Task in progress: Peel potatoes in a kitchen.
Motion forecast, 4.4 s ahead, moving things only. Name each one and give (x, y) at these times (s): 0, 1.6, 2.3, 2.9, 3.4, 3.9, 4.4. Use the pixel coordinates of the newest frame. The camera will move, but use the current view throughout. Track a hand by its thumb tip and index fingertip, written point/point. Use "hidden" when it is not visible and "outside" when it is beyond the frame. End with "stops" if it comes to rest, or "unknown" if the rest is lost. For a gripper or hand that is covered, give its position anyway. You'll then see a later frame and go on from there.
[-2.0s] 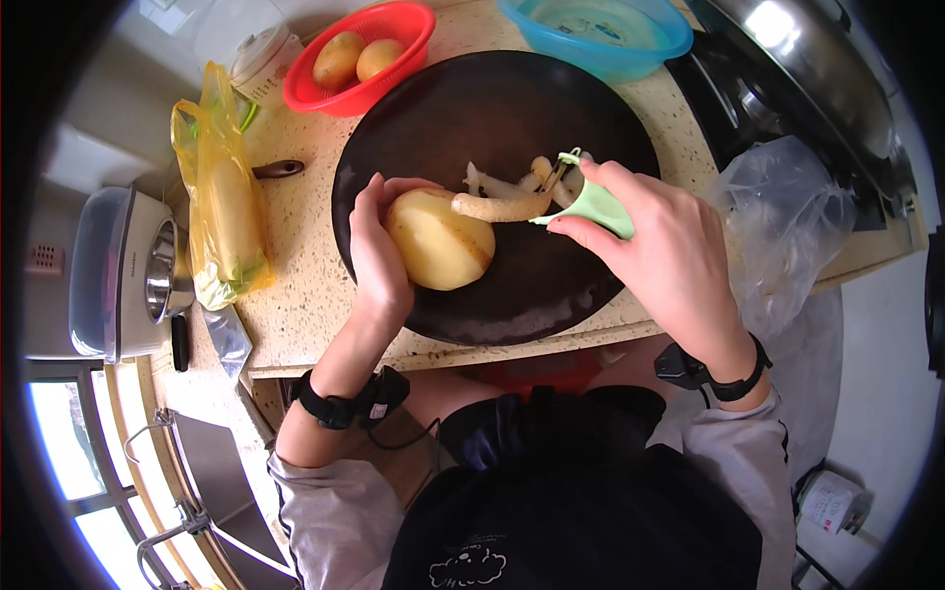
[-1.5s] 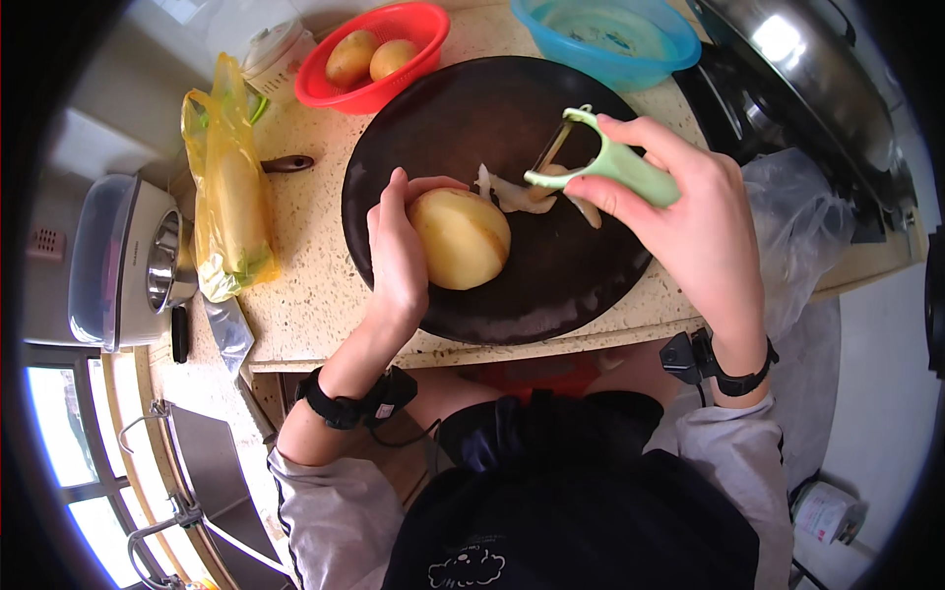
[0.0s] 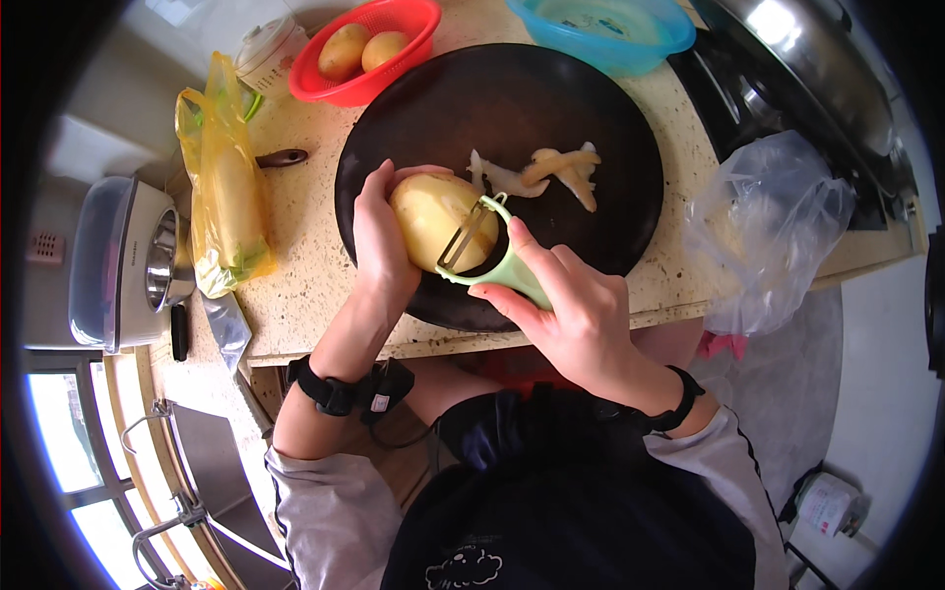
partly peeled potato: (442, 221) (408, 207) (421, 216) (435, 213) stops
light green vegetable peeler: (508, 268) (512, 215) (537, 171) (488, 182) (462, 189) (463, 196) (466, 218)
left hand: (385, 167)/(446, 171) (364, 137)/(420, 161) (366, 139)/(413, 161) (390, 144)/(437, 161) (381, 151)/(426, 162) (389, 149)/(429, 164) (390, 153)/(429, 167)
right hand: (481, 297)/(513, 227) (525, 209)/(530, 210) (518, 190)/(529, 151) (471, 208)/(484, 155) (442, 213)/(486, 160) (453, 223)/(486, 162) (453, 241)/(492, 180)

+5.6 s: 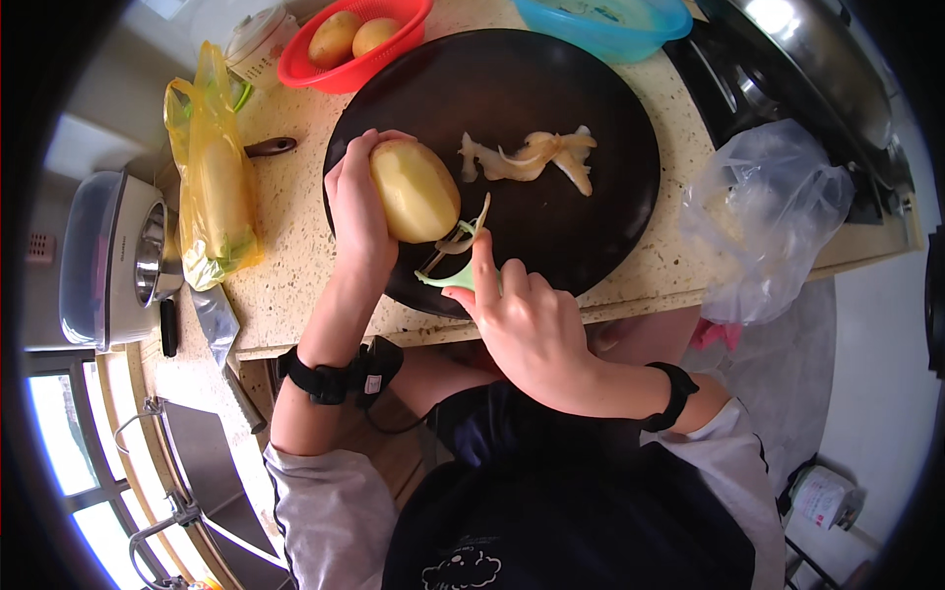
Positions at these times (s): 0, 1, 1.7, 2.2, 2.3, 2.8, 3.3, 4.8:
partly peeled potato: (413, 190) (418, 200) (418, 206) (412, 209) (412, 209) (403, 206) (405, 210) (396, 211)
light green vegetable peeler: (470, 274) (518, 132) (455, 175) (448, 191) (448, 196) (442, 210) (438, 216) hidden
left hand: (370, 136)/(405, 138) (396, 135)/(408, 143) (380, 148)/(414, 146) (375, 152)/(410, 149) (373, 153)/(410, 150) (362, 156)/(401, 150) (380, 155)/(405, 154) (365, 166)/(394, 153)
right hand: (461, 289)/(490, 237) (502, 152)/(518, 119) (456, 197)/(454, 139) (442, 218)/(455, 154) (454, 220)/(453, 155) (454, 232)/(450, 165) (452, 237)/(445, 171) unknown

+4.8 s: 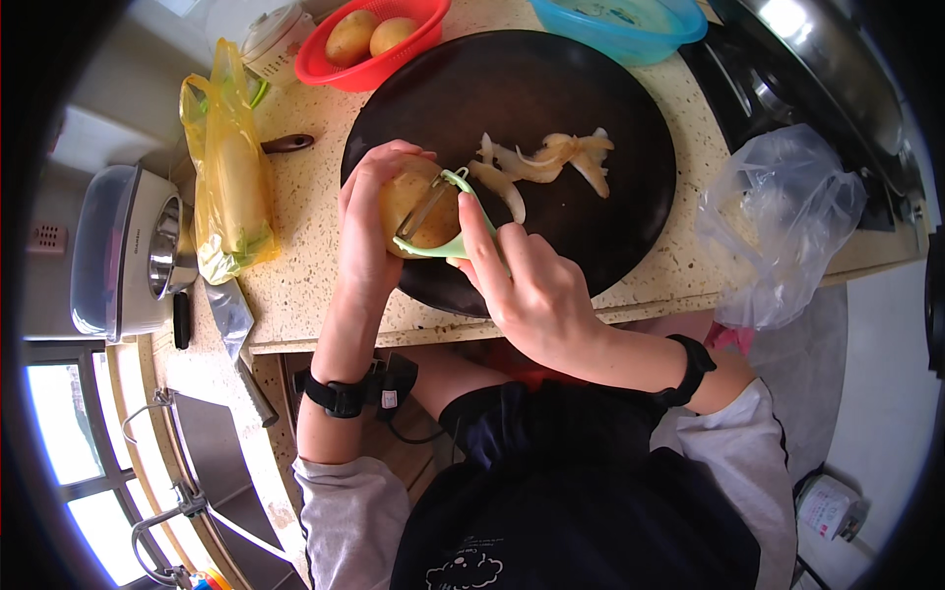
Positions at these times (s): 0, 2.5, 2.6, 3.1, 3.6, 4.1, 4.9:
partly peeled potato: (416, 206) (404, 211) (400, 210) (426, 203) (436, 201) (434, 200) (426, 201)
light green vegetable peeler: hidden (475, 273) (476, 273) (548, 188) (486, 187) (468, 207) (475, 248)
left hand: (386, 161)/(415, 149) (349, 172)/(390, 153) (346, 174)/(386, 156) (379, 151)/(414, 152) (384, 149)/(423, 152) (387, 147)/(421, 151) (380, 151)/(414, 146)

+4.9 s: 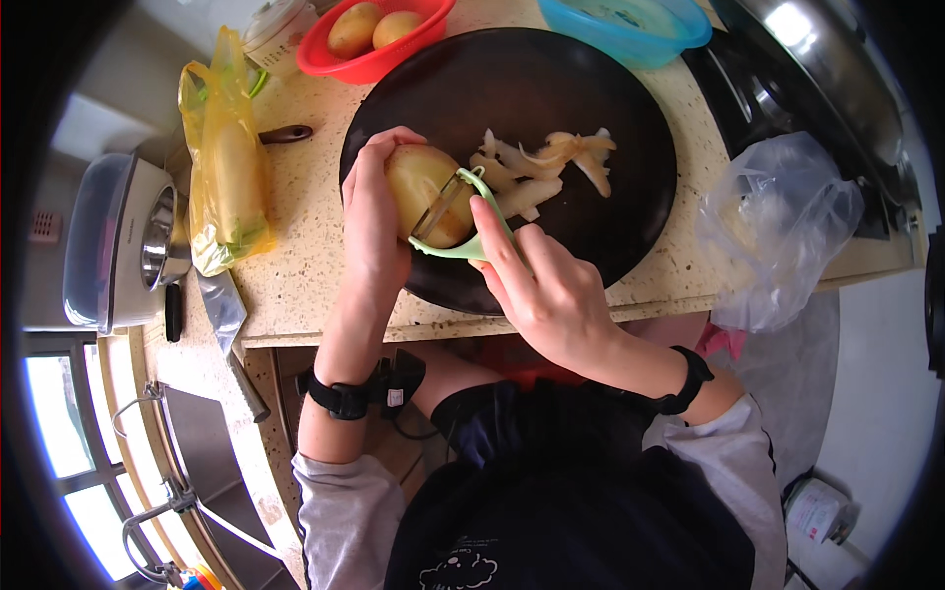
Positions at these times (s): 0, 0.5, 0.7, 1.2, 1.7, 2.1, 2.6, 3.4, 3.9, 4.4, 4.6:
light green vegetable peeler: (477, 243) (469, 252) (454, 244) (469, 258) (484, 267) (529, 249) (557, 118) (447, 182) (442, 191) (446, 201) (445, 204)
left hand: (384, 143)/(418, 139) (402, 148)/(414, 148) (380, 150)/(399, 147) (384, 147)/(402, 145) (372, 141)/(389, 139) (383, 144)/(405, 142) (419, 138)/(426, 137) (362, 143)/(411, 143) (375, 151)/(410, 149) stops
right hand: (493, 264)/(483, 201) (492, 266)/(475, 207) (479, 261)/(459, 200) (491, 266)/(473, 215) (496, 283)/(482, 232) (539, 267)/(538, 218) (569, 137)/(570, 107) (463, 209)/(453, 150) (464, 220)/(455, 157) (471, 228)/(456, 166) (473, 229)/(459, 170)

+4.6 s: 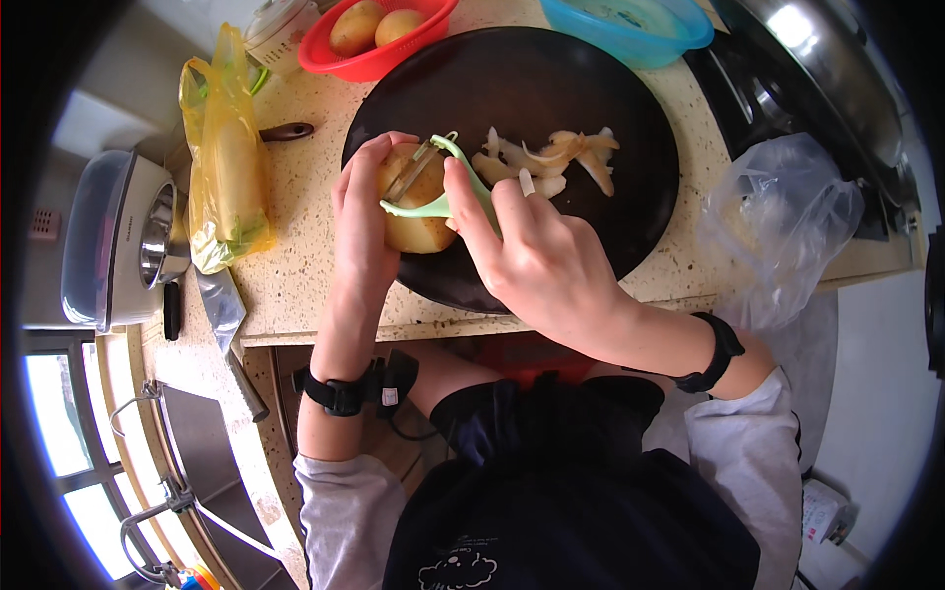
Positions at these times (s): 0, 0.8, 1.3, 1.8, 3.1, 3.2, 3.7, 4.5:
partly peeled potato: (416, 198) (421, 193) (416, 194) (416, 191) (398, 197) (401, 197) (403, 197) (397, 193)
light green vegetable peeler: (447, 201) (464, 223) (469, 237) (486, 264) (452, 156) (452, 151) (425, 178) (447, 206)
left hand: (377, 144)/(411, 142) (374, 139)/(407, 137) (370, 138)/(402, 135) (367, 140)/(398, 135) (322, 150)/(381, 145) (321, 147)/(386, 140) (287, 160)/(395, 132) (278, 160)/(396, 139)
right hand: (475, 226)/(463, 167) (501, 248)/(475, 187) (507, 260)/(480, 199) (518, 288)/(492, 232) (425, 194)/(440, 178) (432, 184)/(450, 154) (426, 206)/(437, 151) (465, 231)/(452, 177)

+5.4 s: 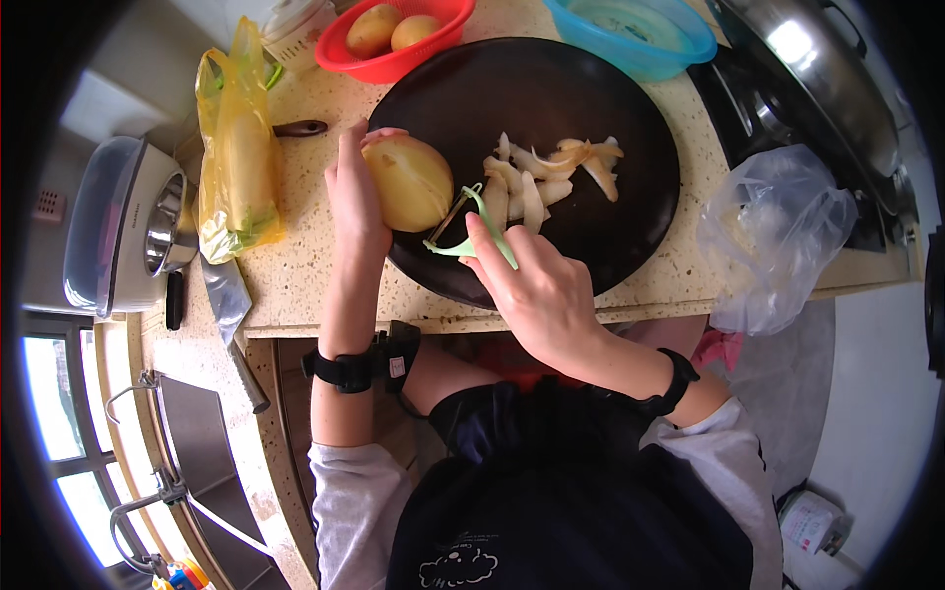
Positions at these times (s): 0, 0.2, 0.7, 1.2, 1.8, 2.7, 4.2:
partly peeled potato: (408, 183) (410, 180) (419, 189) (424, 191) (431, 193) stops
light green vegetable peeler: (477, 242) (480, 240) (541, 182) (558, 146) (466, 163) (465, 177) (480, 209)
left hand: (358, 125)/(399, 134) (358, 121)/(399, 134) (374, 114)/(428, 132) (371, 123)/(429, 140) (377, 132)/(424, 141) (394, 143)/(429, 145) (400, 145)/(435, 148)
right hand: (479, 265)/(474, 216) (481, 262)/(478, 216) (554, 164)/(533, 190) (572, 114)/(518, 139) (453, 190)/(487, 156) (490, 204)/(483, 160) (498, 233)/(493, 181)

